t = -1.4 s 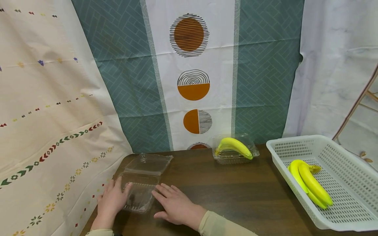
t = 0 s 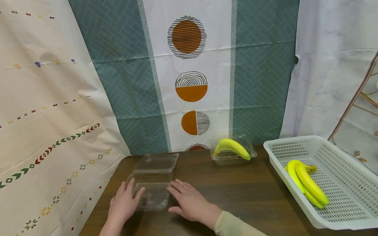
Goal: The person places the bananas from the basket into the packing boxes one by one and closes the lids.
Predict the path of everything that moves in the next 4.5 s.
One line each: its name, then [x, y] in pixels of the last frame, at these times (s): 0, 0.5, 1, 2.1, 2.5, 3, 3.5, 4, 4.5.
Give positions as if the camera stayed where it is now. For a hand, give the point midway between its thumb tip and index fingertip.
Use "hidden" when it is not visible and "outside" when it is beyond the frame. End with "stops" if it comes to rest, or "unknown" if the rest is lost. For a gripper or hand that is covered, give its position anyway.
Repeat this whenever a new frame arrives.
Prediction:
clear plastic clamshell box: [153, 182] [159, 180] [166, 179] [177, 178] [181, 177] [185, 177] stops
left hand: [137, 182] [145, 183] [153, 184] [162, 186] [165, 187] [169, 188] [171, 189] [169, 188] [167, 189]

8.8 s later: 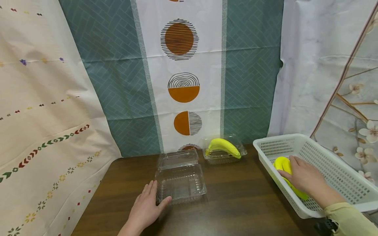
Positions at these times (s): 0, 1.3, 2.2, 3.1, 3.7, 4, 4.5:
bunch of yellow bananas: [288, 175] [289, 176] [288, 174] [287, 167] [284, 156] [279, 151] [270, 146]
right hand: [284, 164] [288, 173] [286, 173] [288, 165] [285, 157] [281, 153] [271, 149]

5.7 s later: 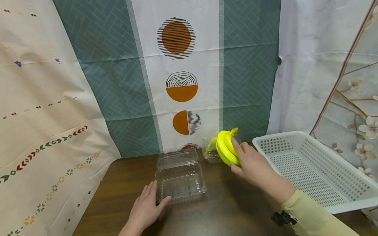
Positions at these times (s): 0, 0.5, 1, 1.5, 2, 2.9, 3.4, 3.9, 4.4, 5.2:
bunch of yellow bananas: [228, 148] [214, 155] [202, 165] [192, 172] [186, 178] [178, 184] [177, 185] [177, 188] stops
right hand: [231, 152] [218, 158] [205, 167] [195, 174] [187, 178] [181, 184] [183, 180] [184, 181] [185, 181] [191, 172]

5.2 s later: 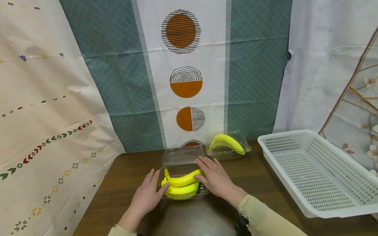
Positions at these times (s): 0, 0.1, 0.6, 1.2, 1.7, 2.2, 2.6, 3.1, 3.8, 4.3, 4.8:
left hand: [162, 178] [162, 175] [162, 168] unknown
right hand: [194, 169] [194, 168] [195, 166] [195, 164] stops

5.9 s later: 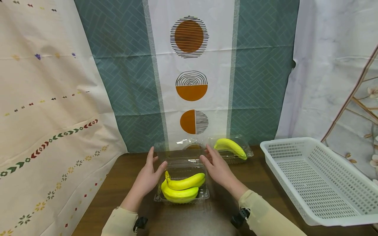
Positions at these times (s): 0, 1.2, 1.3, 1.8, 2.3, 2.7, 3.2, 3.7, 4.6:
clear plastic clamshell box: [181, 174] [182, 179] [182, 180] [182, 182] [182, 183] [183, 184] [183, 183] [183, 182] [184, 177]
left hand: [157, 155] [157, 168] [157, 170] [157, 176] [160, 183] [162, 187] [161, 189] [161, 189] [163, 182]
right hand: [202, 150] [202, 164] [202, 165] [202, 171] [201, 180] [202, 184] [202, 187] [202, 186] [203, 178]

